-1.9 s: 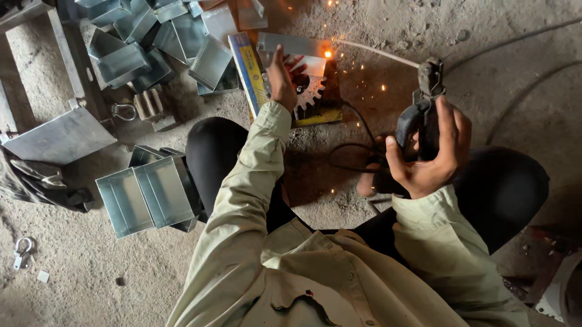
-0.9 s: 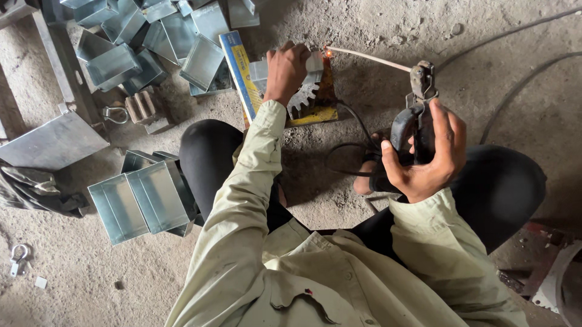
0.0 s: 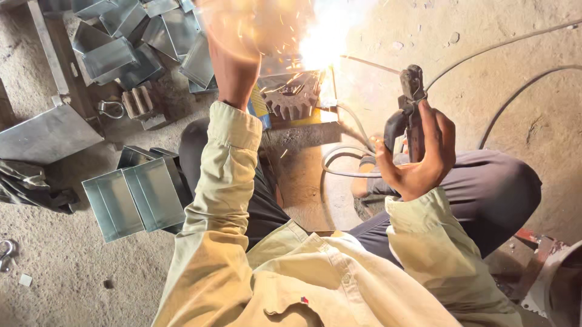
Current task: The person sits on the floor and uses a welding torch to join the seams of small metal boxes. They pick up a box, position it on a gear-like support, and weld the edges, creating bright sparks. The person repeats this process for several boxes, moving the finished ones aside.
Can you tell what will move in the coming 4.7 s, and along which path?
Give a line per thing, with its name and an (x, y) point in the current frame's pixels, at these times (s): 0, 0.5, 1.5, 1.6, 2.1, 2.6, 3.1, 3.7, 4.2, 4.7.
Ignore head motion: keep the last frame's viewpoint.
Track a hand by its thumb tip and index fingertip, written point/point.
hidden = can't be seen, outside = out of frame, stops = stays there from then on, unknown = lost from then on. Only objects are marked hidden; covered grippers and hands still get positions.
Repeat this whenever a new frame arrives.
welding electrode holder with rod: (410, 116) (416, 116) (443, 100) (447, 103) (431, 96) (389, 144) (383, 146) (388, 144) stops
small sheet-metal box: (289, 65) (289, 65) (289, 68) (287, 74) (279, 61) (278, 62) (274, 63) (278, 65) stops
left hand: (246, 36)/(233, 11) (244, 35)/(232, 11) (289, 79)/(285, 55) (291, 82)/(284, 61) (275, 52)/(269, 56) (273, 53)/(269, 61) (271, 57)/(268, 65) (223, 48)/(220, 47) (215, 53)/(209, 56) (220, 55)/(210, 54)
right hand: (381, 141)/(423, 103) (385, 141)/(431, 104) (402, 121)/(457, 97) (406, 119)/(467, 96) (395, 115)/(455, 85) (360, 152)/(397, 126) (355, 157)/(389, 126) (360, 156)/(391, 126) stops

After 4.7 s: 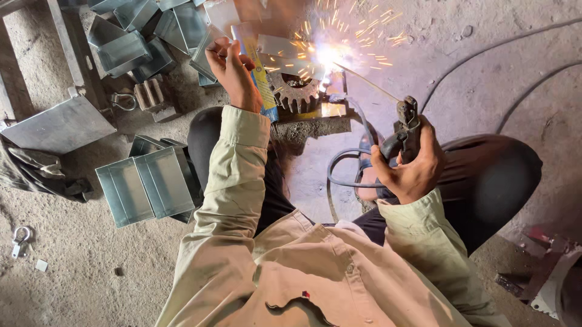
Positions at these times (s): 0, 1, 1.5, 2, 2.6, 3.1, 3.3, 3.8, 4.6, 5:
welding electrode holder with rod: (404, 135) (430, 131) (439, 136) (421, 130) (421, 127) (418, 131) (410, 131) (401, 133) stops
small sheet-metal box: (166, 182) (166, 182) (166, 182) (155, 175) (115, 106) (289, 68) (293, 68) stops
left hand: (233, 46)/(223, 45) (283, 49)/(286, 52) outside (171, 156)/(160, 155) (145, 118)/(134, 115) (312, 81)/(317, 43) (309, 84)/(306, 39) outside (233, 4)/outside (234, 2)/outside
right hand: (373, 146)/(408, 116) (389, 140)/(432, 113) (396, 144)/(440, 121) (386, 148)/(420, 129) (385, 141)/(420, 121) (382, 143)/(422, 113) (376, 143)/(417, 111) stops

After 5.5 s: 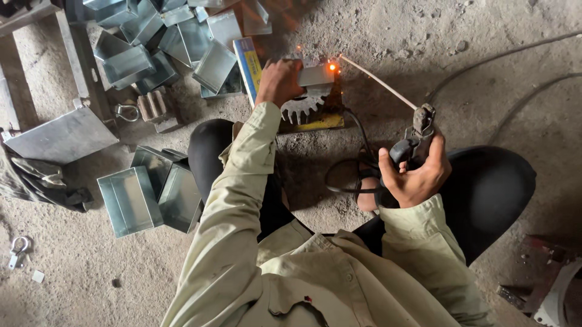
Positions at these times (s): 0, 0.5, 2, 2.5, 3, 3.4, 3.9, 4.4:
welding electrode holder with rod: (416, 142) (401, 143) (396, 140) (399, 142) (400, 142) (404, 141) (416, 142) (419, 137)
small sheet-metal box: (302, 77) (290, 67) (292, 71) (293, 72) (293, 72) (294, 74) (296, 77) (304, 89)
left hand: (304, 89)/(299, 72) (289, 62)/(287, 65) (297, 102)/(295, 88) (298, 102)/(296, 86) (301, 106)/(300, 96) (298, 103)/(298, 88) (293, 67)/(296, 61) (305, 102)/(307, 99)
right hand: (381, 150)/(420, 123) (372, 153)/(407, 121) (367, 147)/(405, 115) (370, 152)/(405, 118) (370, 152)/(405, 124) (372, 151)/(408, 120) (380, 146)/(420, 122) (384, 146)/(425, 119)

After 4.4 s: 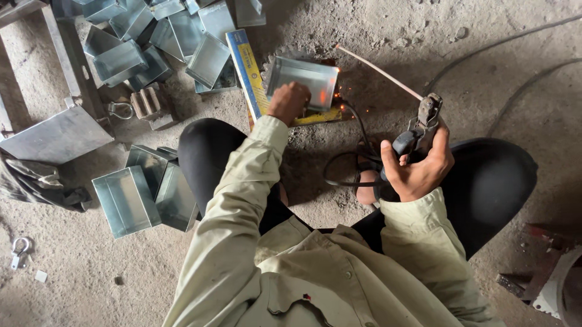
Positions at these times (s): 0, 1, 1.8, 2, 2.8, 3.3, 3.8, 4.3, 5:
welding electrode holder with rod: (419, 132) (399, 136) (406, 135) (413, 132) (400, 137) (383, 135) (388, 134) stops
small sheet-metal box: (303, 84) (300, 77) (300, 77) (300, 77) (279, 58) (282, 61) stops
left hand: (304, 97)/(306, 94) (281, 46)/(281, 36) (275, 42)/(272, 31) (283, 49)/(274, 30) (281, 58)/(281, 57) (284, 59)/(281, 65) (280, 57)/(277, 66) (272, 57)/(271, 63) (263, 61)/(267, 60)
right hand: (384, 142)/(426, 114) (371, 145)/(407, 115) (375, 143)/(409, 113) (380, 142)/(415, 116) (369, 149)/(405, 117) (356, 144)/(389, 113) (360, 145)/(394, 115) (358, 143)/(392, 112) (362, 140)/(398, 110)

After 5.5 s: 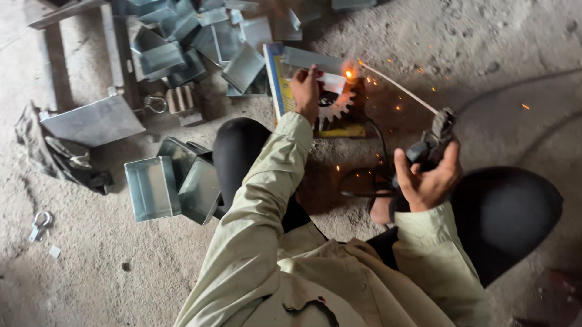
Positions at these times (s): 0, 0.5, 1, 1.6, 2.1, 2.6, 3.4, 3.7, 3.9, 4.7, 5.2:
welding electrode holder with rod: (431, 145) (440, 154) (426, 155) (424, 149) (413, 143) (399, 143) (397, 143) (401, 143) stops
small sheet-metal box: (152, 189) (152, 189) (146, 190) (214, 62) (315, 79) (313, 83) (313, 83) (313, 83) (313, 79) (313, 64) (315, 70)
right hand: (398, 151)/(433, 133) (406, 159)/(442, 141) (396, 159)/(427, 141) (393, 151)/(425, 144) (383, 148)/(421, 128) (372, 148)/(411, 117) (372, 148)/(410, 123) (373, 149)/(411, 124) (377, 148)/(412, 124) (376, 147)/(413, 123) (376, 146)/(415, 117)

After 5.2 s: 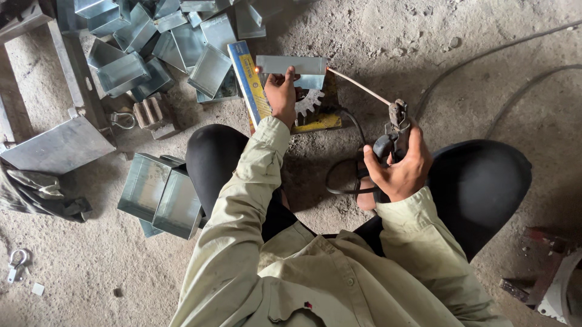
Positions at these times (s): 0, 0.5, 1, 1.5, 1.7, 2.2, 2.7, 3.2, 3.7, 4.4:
welding electrode holder with rod: (394, 137) (394, 137) (394, 135) (406, 133) (410, 130) (404, 132) (399, 134) (400, 133) stops
small sheet-metal box: (291, 71) (292, 70) (290, 68) (289, 72) (289, 77) (303, 83) (307, 82) (302, 82) (302, 82) (288, 58)
left hand: (291, 67)/(289, 74) (287, 72)/(290, 72) (290, 71)/(293, 74) (286, 69)/(290, 69) (301, 78)/(297, 74) (301, 74)/(304, 74) (296, 64)/(297, 54) (280, 50)/(281, 38) (261, 50)/(264, 43) (290, 62)/(284, 63)
right hand: (366, 146)/(402, 112) (366, 146)/(399, 117) (367, 146)/(399, 118) (373, 141)/(409, 118) stops

